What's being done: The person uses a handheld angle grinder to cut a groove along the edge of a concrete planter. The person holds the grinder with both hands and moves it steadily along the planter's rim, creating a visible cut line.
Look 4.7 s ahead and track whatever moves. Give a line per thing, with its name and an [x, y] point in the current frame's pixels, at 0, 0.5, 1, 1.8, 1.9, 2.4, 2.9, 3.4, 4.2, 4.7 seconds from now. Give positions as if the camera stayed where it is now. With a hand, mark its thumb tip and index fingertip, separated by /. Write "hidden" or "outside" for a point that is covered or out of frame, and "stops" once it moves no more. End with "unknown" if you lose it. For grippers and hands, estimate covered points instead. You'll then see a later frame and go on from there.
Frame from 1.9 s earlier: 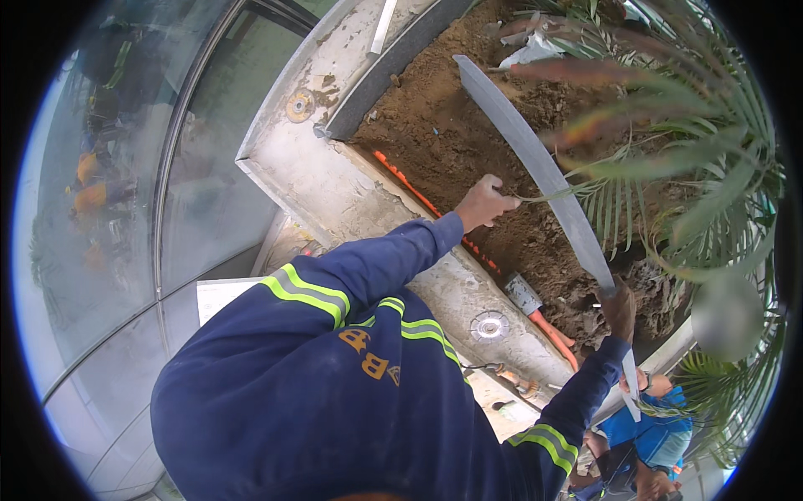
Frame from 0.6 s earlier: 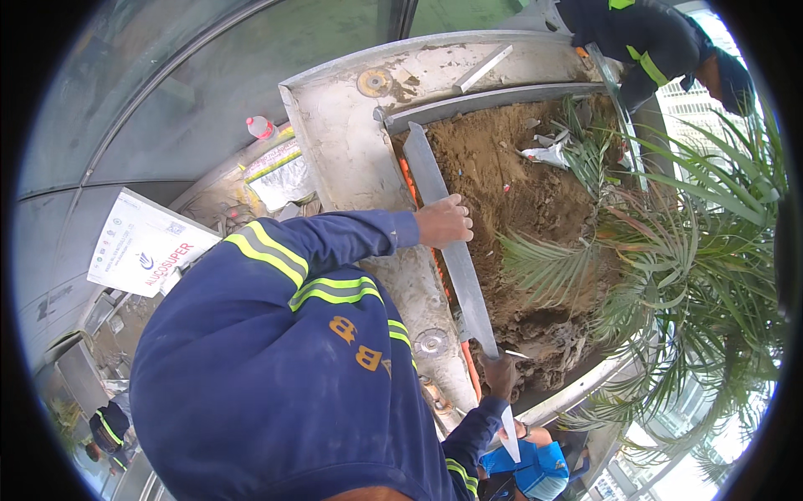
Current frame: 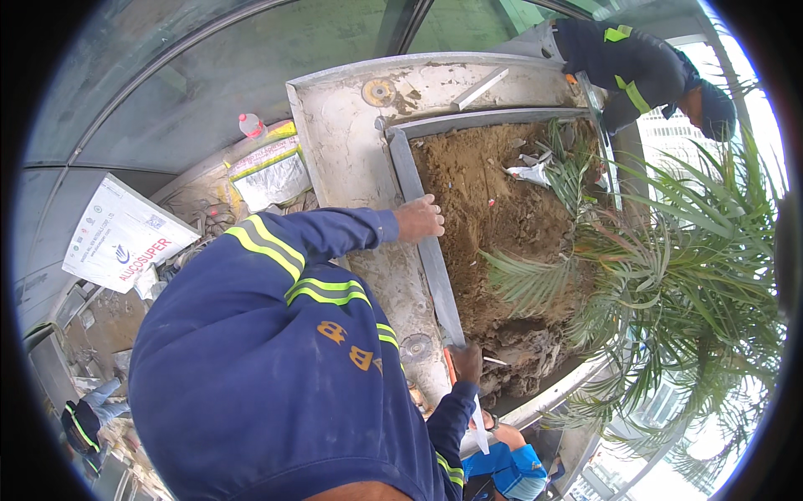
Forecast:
long dark gray stone slab: [434, 267] [430, 266] [420, 270] [416, 275] [417, 275] [412, 296] [424, 302] [421, 308] [417, 308] [392, 306]
orange and gray angle grinder: [417, 398] [417, 398] [417, 398] [417, 398] [417, 398] [417, 398] [417, 398] [432, 416] [408, 421] [374, 435]
left hand: [423, 231]/[428, 232] [417, 229]/[421, 230] [412, 227]/[417, 227] [402, 223]/[410, 223] [399, 227]/[409, 226] [370, 225]/[395, 227] [402, 307]/[435, 313] [406, 301]/[432, 313] [400, 303]/[423, 316] [388, 311]/[409, 324]
right hand: [450, 346]/[460, 348] [446, 343]/[454, 337] [447, 342]/[449, 334] [445, 356]/[452, 347] [444, 358]/[452, 348] [424, 350]/[431, 345] [426, 343]/[436, 338] [433, 403]/[438, 412] [415, 426]/[415, 424] [382, 446]/[385, 440]

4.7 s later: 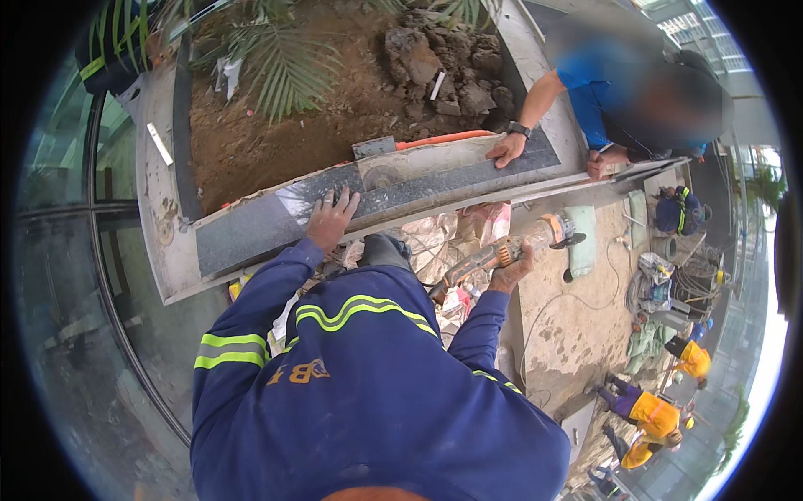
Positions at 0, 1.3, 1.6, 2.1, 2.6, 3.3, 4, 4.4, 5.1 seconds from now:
long dark gray stone slab: [358, 205] [319, 205] [321, 207] [306, 198] stops
orange and gray angle grinder: [514, 248] [510, 209] [487, 209] [450, 187] [284, 261] [250, 241] [238, 243] stops
left hand: [341, 216]/[357, 194] [359, 225]/[364, 201] [363, 234]/[379, 219] [383, 225]/[379, 210] [271, 248]/[279, 234] [230, 245]/[236, 236] [216, 241]/[220, 238] stops
right hand: [524, 244]/[521, 236] [516, 210]/[503, 193] [482, 206]/[471, 197] [438, 188]/[428, 177] [309, 267]/[297, 237] [294, 241]/[287, 219] [274, 240]/[270, 223] stops

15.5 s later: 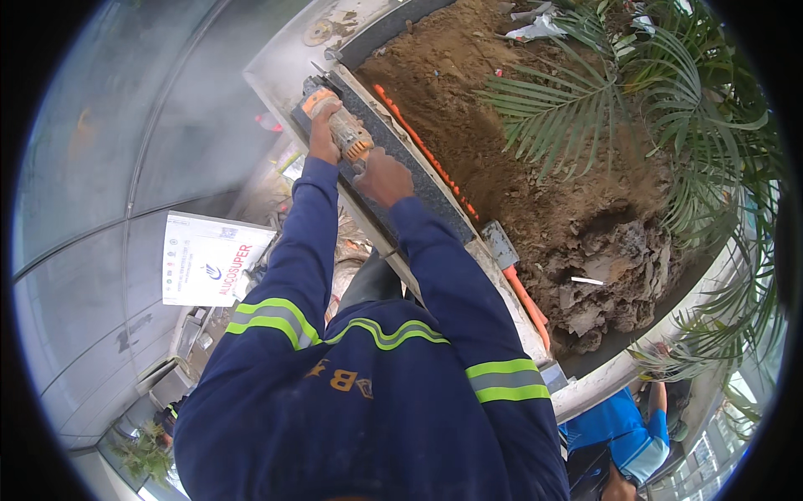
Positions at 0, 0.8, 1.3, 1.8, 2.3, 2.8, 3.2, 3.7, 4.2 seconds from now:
left hand: [337, 101]/[340, 103] [335, 96]/[336, 96] [344, 107]/[347, 108] [338, 98]/[340, 99] [345, 109]/[347, 109] [339, 99]/[340, 100] [347, 111]/[348, 110] [344, 106]/[346, 106] [349, 112]/[350, 112]
right hand: [360, 173]/[377, 159] [358, 166]/[373, 152] [370, 179]/[384, 170] [362, 170]/[376, 157] [373, 183]/[386, 172] [363, 170]/[377, 158] [373, 184]/[388, 174] [369, 176]/[383, 167] [373, 188]/[389, 174]

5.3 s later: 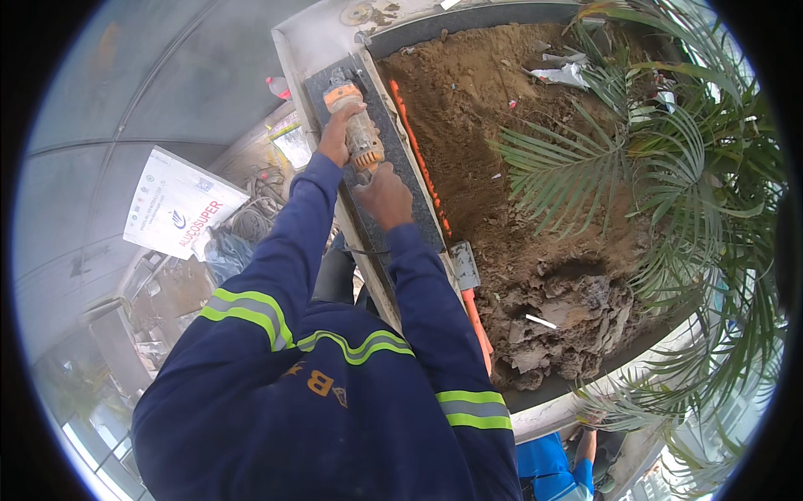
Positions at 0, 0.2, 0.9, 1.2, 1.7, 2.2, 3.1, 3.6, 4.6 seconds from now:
orange and gray angle grinder: [355, 130] [357, 134] [357, 127] [354, 118] [360, 133] [356, 120] [364, 145] [366, 147] [361, 137]
left hand: [361, 105]/[361, 107] [363, 110]/[363, 112] [361, 103]/[361, 106] [359, 96]/[360, 98] [364, 110]/[366, 112] [360, 97]/[361, 100] [369, 120]/[370, 123] [371, 123]/[370, 126] [365, 114]/[365, 116]
right hand: [361, 185]/[382, 177] [364, 191]/[385, 182] [362, 181]/[382, 172] [358, 174]/[379, 164] [366, 191]/[386, 181] [360, 175]/[380, 165] [369, 206]/[391, 195] [371, 208]/[392, 197] [365, 196]/[386, 187]

